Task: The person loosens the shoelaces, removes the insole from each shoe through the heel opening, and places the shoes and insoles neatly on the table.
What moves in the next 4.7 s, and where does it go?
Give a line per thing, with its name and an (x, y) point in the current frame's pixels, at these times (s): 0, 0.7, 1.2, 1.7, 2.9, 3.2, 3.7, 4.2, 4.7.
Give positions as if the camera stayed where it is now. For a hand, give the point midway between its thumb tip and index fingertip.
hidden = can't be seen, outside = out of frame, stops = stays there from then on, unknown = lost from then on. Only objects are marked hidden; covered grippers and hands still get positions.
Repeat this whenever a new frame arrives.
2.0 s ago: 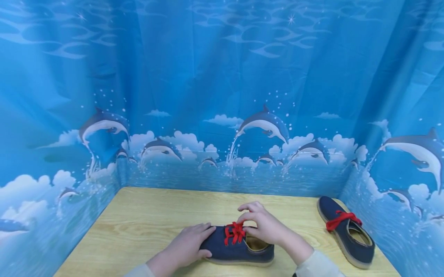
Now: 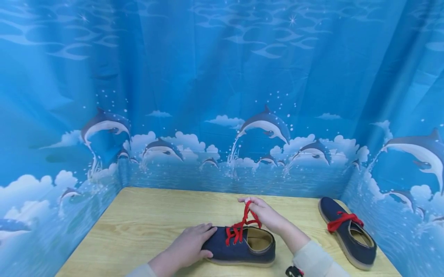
red shoelace: (242, 224) (246, 217) (248, 214) (247, 224) (244, 224) (244, 224) (246, 223) (253, 217) (257, 222)
right hand: (245, 206) (258, 174) (268, 182) (273, 200) (252, 219) (250, 223) (255, 218) (269, 189) (275, 180)

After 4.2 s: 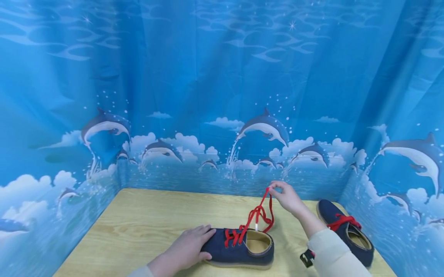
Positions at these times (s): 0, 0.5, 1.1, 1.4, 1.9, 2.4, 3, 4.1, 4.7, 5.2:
red shoelace: (253, 219) (256, 223) (255, 226) (252, 228) (252, 228) (252, 228) (252, 228) (247, 229) stops
right hand: (268, 191) (274, 182) (267, 196) (269, 198) (263, 203) (257, 214) (252, 230) (256, 242) (254, 242) (252, 243)

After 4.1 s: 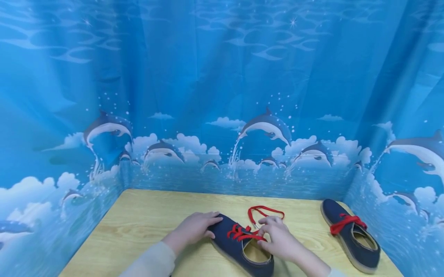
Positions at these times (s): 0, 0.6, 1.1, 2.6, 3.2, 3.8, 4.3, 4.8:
left hand: (220, 229) (223, 227) (224, 223) (228, 219) (229, 235) (225, 238) (217, 238) (220, 239)
right hand: (259, 243) (257, 242) (254, 243) (245, 246) (244, 242) (250, 239) (254, 240) (249, 235)

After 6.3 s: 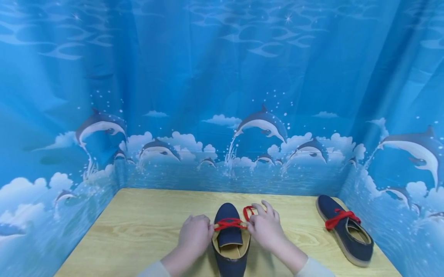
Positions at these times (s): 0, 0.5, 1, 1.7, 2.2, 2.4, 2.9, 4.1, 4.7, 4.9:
left hand: (210, 230) (213, 233) (220, 235) (222, 210) (227, 204) (228, 206) (224, 209) (217, 212) (216, 216) (213, 218)
right hand: (249, 229) (246, 231) (242, 232) (244, 236) (245, 240) (244, 243) (245, 242) (254, 233) (257, 232) (254, 228)

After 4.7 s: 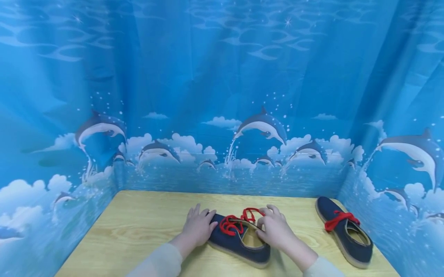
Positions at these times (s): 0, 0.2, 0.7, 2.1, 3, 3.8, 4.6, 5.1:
tan insole: hidden hidden hidden hidden (250, 228) (264, 223) (291, 222) (301, 211)
left hand: (216, 218) (213, 220) (208, 226) (214, 233) stops
right hand: (257, 234) (255, 230) (251, 224) (246, 236) (249, 219) (271, 215) (303, 214) (313, 209)

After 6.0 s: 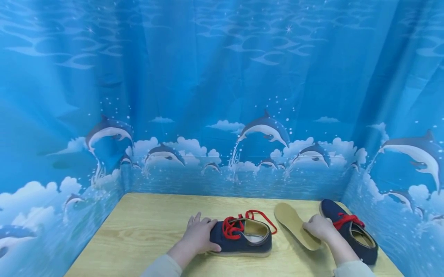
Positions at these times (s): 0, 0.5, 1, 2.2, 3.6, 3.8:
tan insole: (298, 227) (294, 237) (293, 239) (294, 236) stops
right hand: (309, 228) (306, 242) (307, 242) (270, 226) (265, 241) (264, 243)

